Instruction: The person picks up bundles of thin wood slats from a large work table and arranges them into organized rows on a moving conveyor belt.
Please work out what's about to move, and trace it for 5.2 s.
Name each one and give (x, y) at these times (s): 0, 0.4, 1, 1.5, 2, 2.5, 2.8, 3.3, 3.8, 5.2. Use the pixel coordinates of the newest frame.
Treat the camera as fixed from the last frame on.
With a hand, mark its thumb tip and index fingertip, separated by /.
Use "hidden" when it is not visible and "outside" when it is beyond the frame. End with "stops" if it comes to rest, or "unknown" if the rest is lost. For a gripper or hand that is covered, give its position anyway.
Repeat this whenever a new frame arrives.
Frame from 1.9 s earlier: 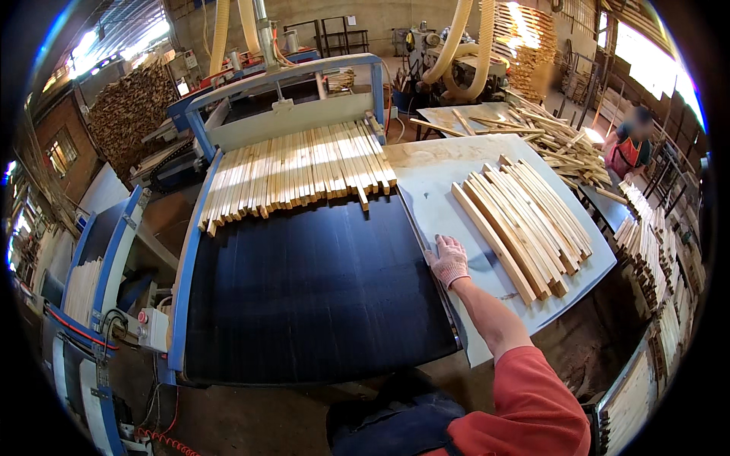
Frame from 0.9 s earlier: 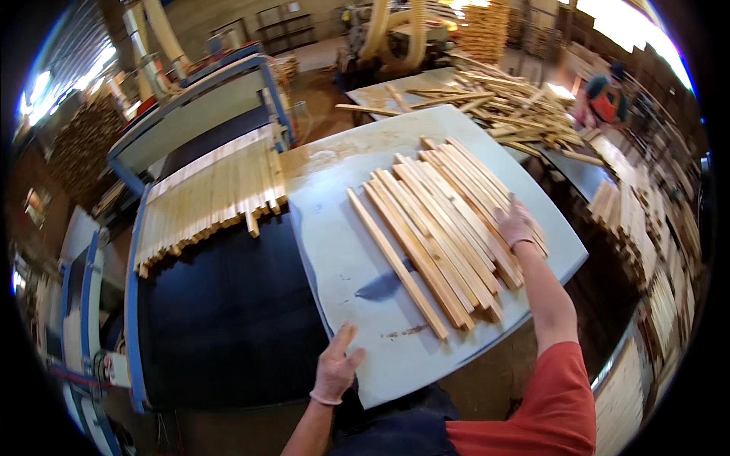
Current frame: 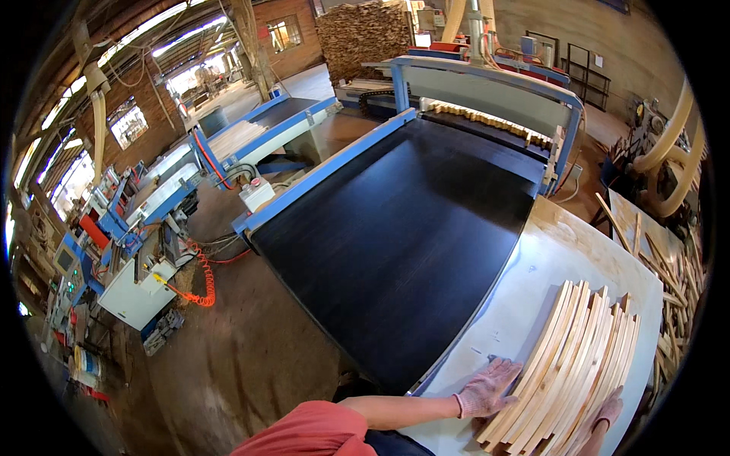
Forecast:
bundle of pale wood slats: (565, 370) (537, 361) (401, 275) (350, 230) (375, 219) hidden hidden hidden hidden hidden
left hand: (515, 399)/(520, 362) (486, 379)/(488, 339) (338, 266)/(340, 238) (311, 221)/(307, 204) (382, 321)/(402, 299) outside outside unknown
right hand: (624, 386)/(612, 398) (595, 380)/(586, 397) (447, 301)/(450, 323) (365, 245)/(374, 257) (330, 394)/(342, 396) outside outside unknown

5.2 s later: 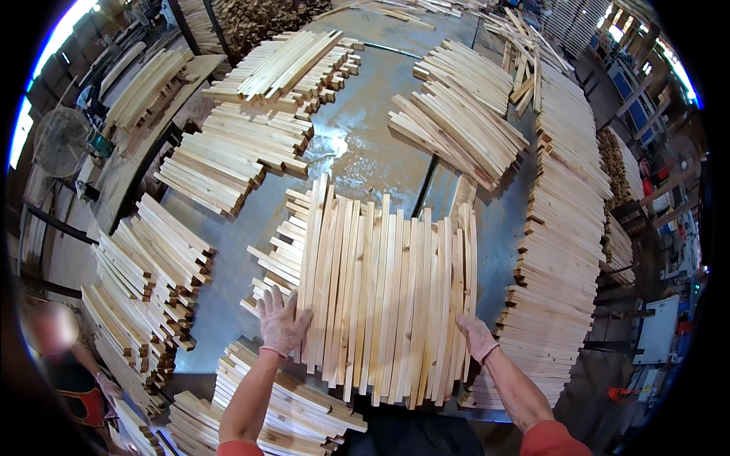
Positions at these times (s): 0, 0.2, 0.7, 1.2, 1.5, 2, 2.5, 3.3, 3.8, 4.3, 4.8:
wide bundle of pale wood slats: (386, 296) (388, 297) (390, 302) (406, 320) (408, 401) outside hidden hidden hidden hidden hidden
left hand: (312, 312)/(292, 296) (317, 311)/(299, 291) (320, 320)/(319, 298) (316, 387)/(304, 366) outside unknown
right hand: (460, 315)/(454, 315) (455, 318)/(453, 315) (452, 322)/(449, 322) (480, 341)/(472, 331) (513, 374)/(502, 354) outside unknown

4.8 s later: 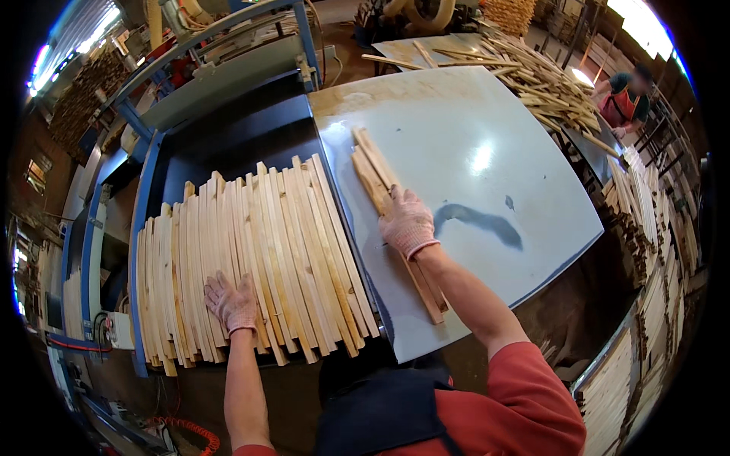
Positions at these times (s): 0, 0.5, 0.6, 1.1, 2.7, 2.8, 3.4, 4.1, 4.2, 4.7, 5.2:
left hand: (244, 276)/(215, 273) (169, 324)/(144, 323) (151, 332)/(127, 334) (132, 340)/(112, 331) (509, 387)/(503, 384) (515, 385)/(508, 381) (571, 320)/(564, 326) (634, 297)/(630, 300) (640, 297)/(636, 297) (638, 298)/(636, 288) (641, 298)/(637, 290)
right hand: (383, 218)/(396, 189) (374, 248)/(381, 215) (376, 250)/(379, 219) (380, 237)/(386, 210) (486, 408)/(482, 408) (490, 408)/(485, 408) (527, 385)/(524, 385) (613, 319)/(607, 321) (621, 319)/(616, 320) (647, 341)/(646, 348) (646, 342)/(638, 351)

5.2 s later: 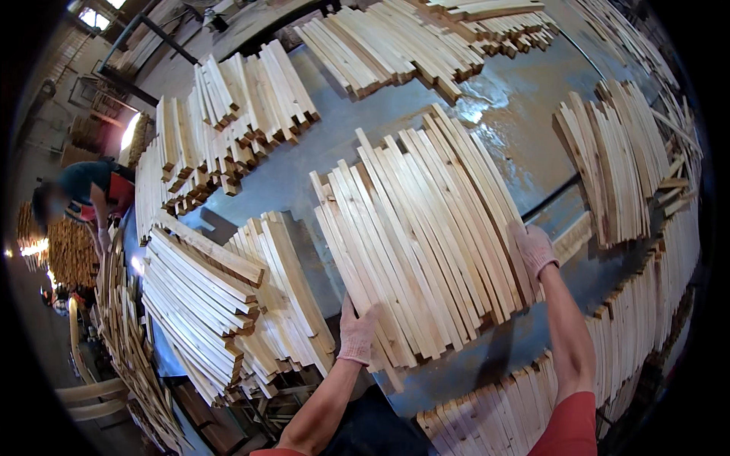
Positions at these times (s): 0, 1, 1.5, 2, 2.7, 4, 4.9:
wide bundle of pale wood slats: (420, 239) (390, 283) (186, 403) outside outside outside hidden
left hand: (377, 305)/(358, 289) (349, 362)/(329, 339) outside/(226, 435) outside outside outside outside
right hand: (513, 223)/(522, 236) (520, 273)/(516, 263) (327, 343)/(326, 320) outside outside outside outside

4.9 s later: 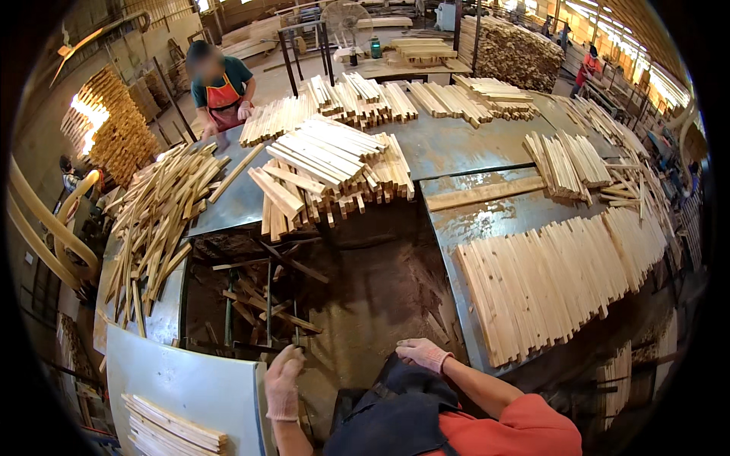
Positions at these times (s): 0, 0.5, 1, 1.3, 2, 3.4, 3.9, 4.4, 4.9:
narrow bundle of pale wood slats: (363, 89) (363, 89) (363, 89) (363, 89) (363, 89) (371, 92) (370, 103) (369, 94) (322, 108)
left hand: (292, 361)/(292, 348) (347, 268)/(348, 267) (348, 163)/(349, 170) (341, 137)/(337, 144) (330, 103)/(314, 99) (366, 113)/(359, 105) (365, 118)/(351, 120) (370, 110)/(357, 109) (345, 125)/(311, 127)
right hand: (398, 349)/(395, 347) (417, 296)/(414, 298) (423, 199)/(424, 206) (410, 154)/(411, 159) (380, 110)/(391, 104) (376, 115)/(383, 105) (379, 115)/(391, 116) (384, 113)/(388, 114) (357, 121)/(353, 115)

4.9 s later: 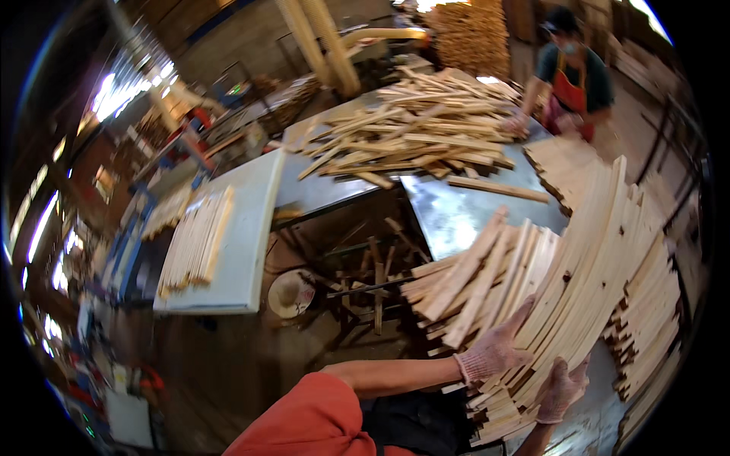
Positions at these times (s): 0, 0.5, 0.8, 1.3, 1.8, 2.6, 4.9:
wide bundle of pale wood slats: (197, 242) (197, 242) (197, 242) (197, 242) (197, 242) (193, 247) (182, 247)
narrow bundle of pale wood slats: (570, 294) (232, 287) (210, 285) (225, 232) (229, 236) (197, 240) (168, 234)
left hand: (532, 358)/(528, 295) (263, 342)/(248, 308) (233, 321)/(227, 302) (237, 268)/(234, 263) (183, 282)/(187, 280) (162, 280)/(161, 280) (176, 264)/(172, 262)
right hand: (561, 361)/(581, 341) (294, 334)/(307, 306) (251, 310)/(262, 293) (250, 257)/(268, 242) (253, 232)/(268, 219) (269, 214)/(278, 205) unknown

